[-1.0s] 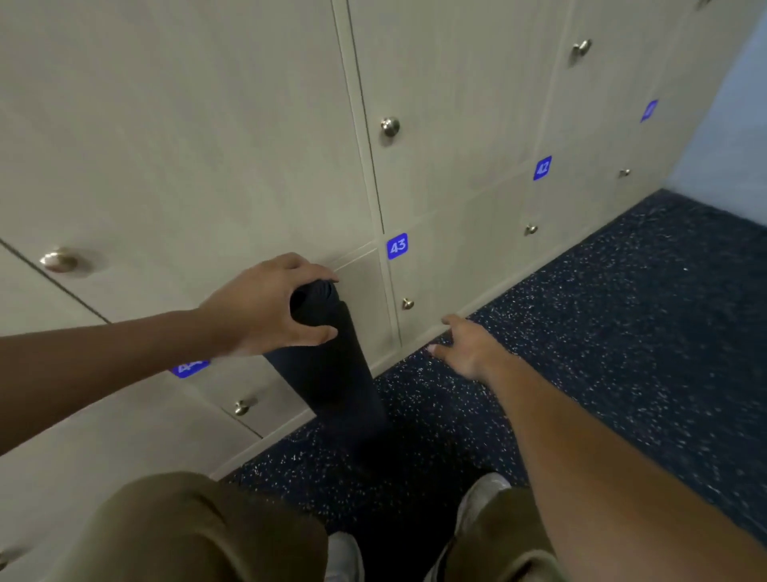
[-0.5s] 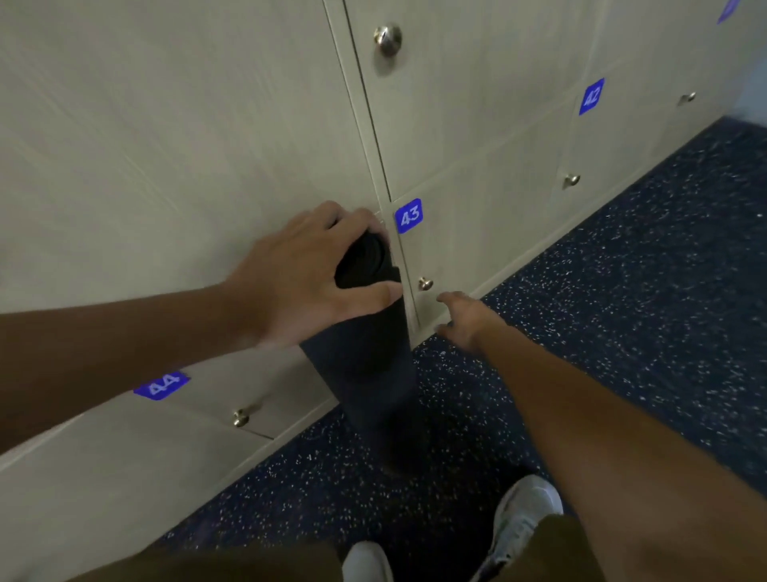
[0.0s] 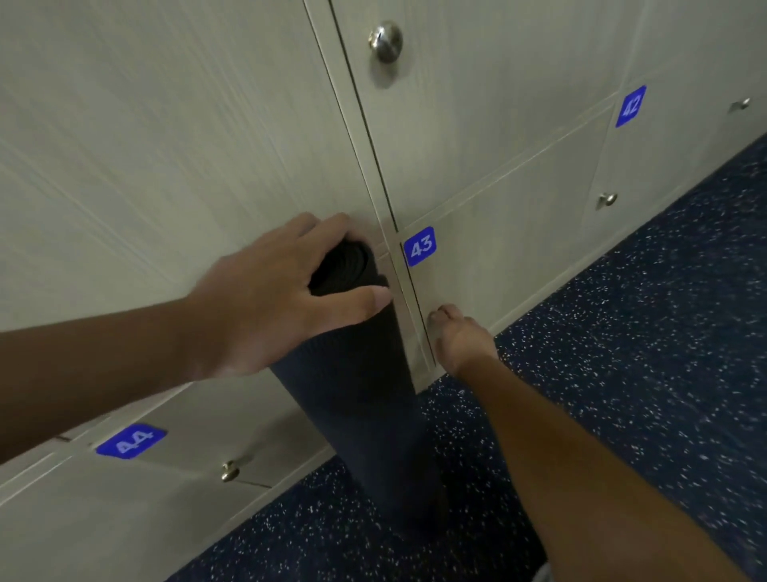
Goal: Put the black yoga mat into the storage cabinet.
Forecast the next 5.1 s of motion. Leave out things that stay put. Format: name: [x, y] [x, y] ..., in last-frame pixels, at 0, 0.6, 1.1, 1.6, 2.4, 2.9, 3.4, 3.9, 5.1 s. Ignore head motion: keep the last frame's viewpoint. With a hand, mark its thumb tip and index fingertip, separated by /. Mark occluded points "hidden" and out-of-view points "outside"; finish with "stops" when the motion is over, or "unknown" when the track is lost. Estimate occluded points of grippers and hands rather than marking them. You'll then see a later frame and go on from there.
rolled black yoga mat: [366, 402] [380, 450] [421, 468] [467, 548] outside [515, 525] [522, 408] [533, 327] [498, 258]
wooden cabinet door number 43: [506, 240] [558, 268] [665, 282] [709, 277] [695, 288] stops
left hand: [382, 291]/[376, 253] [400, 293]/[379, 258] [484, 301]/[440, 260] [593, 345]/[502, 284] outside/[442, 426] [555, 439]/[454, 454] [566, 446]/[528, 423] [540, 364]/[478, 352] [516, 268]/[479, 274]
right hand: [449, 343]/[439, 324] [541, 407]/[527, 372] [716, 460]/[695, 386] [734, 469]/[741, 390] [536, 425]/[465, 511] [513, 391]/[481, 414] [521, 379]/[510, 382] [525, 343]/[523, 333] [518, 308]/[520, 296]

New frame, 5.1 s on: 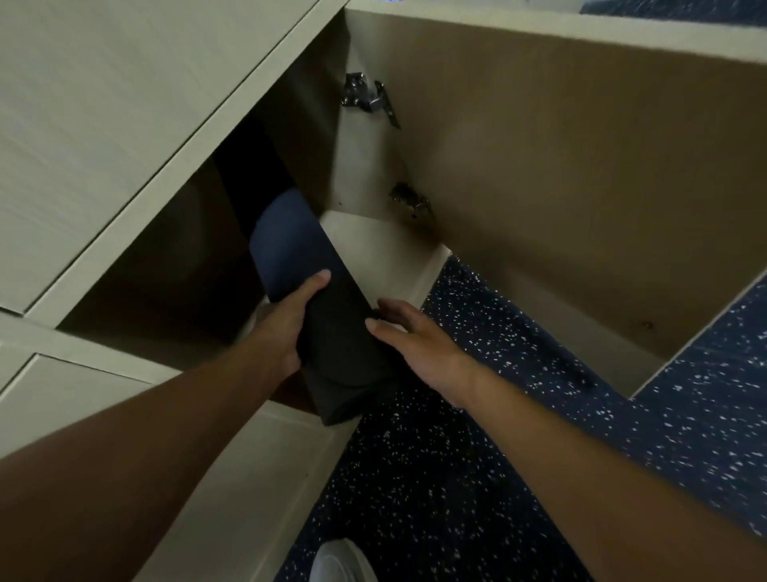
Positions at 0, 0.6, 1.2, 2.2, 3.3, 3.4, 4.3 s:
rolled black yoga mat: [300, 266] [266, 263] [269, 260] [271, 308] [271, 308] [271, 308] hidden
wooden cabinet door number 43: [581, 186] [581, 186] [581, 186] [581, 186] [499, 201] [496, 199] [274, 239]
left hand: [339, 267]/[318, 290] [300, 275]/[244, 289] [312, 316]/[269, 275] [390, 475]/[380, 420] unknown
right hand: [368, 319]/[375, 297] [379, 385]/[378, 373] [392, 370]/[392, 356] [462, 398]/[459, 379] [713, 300]/[721, 25] [706, 305]/[703, 42] [27, 478]/[141, 348]

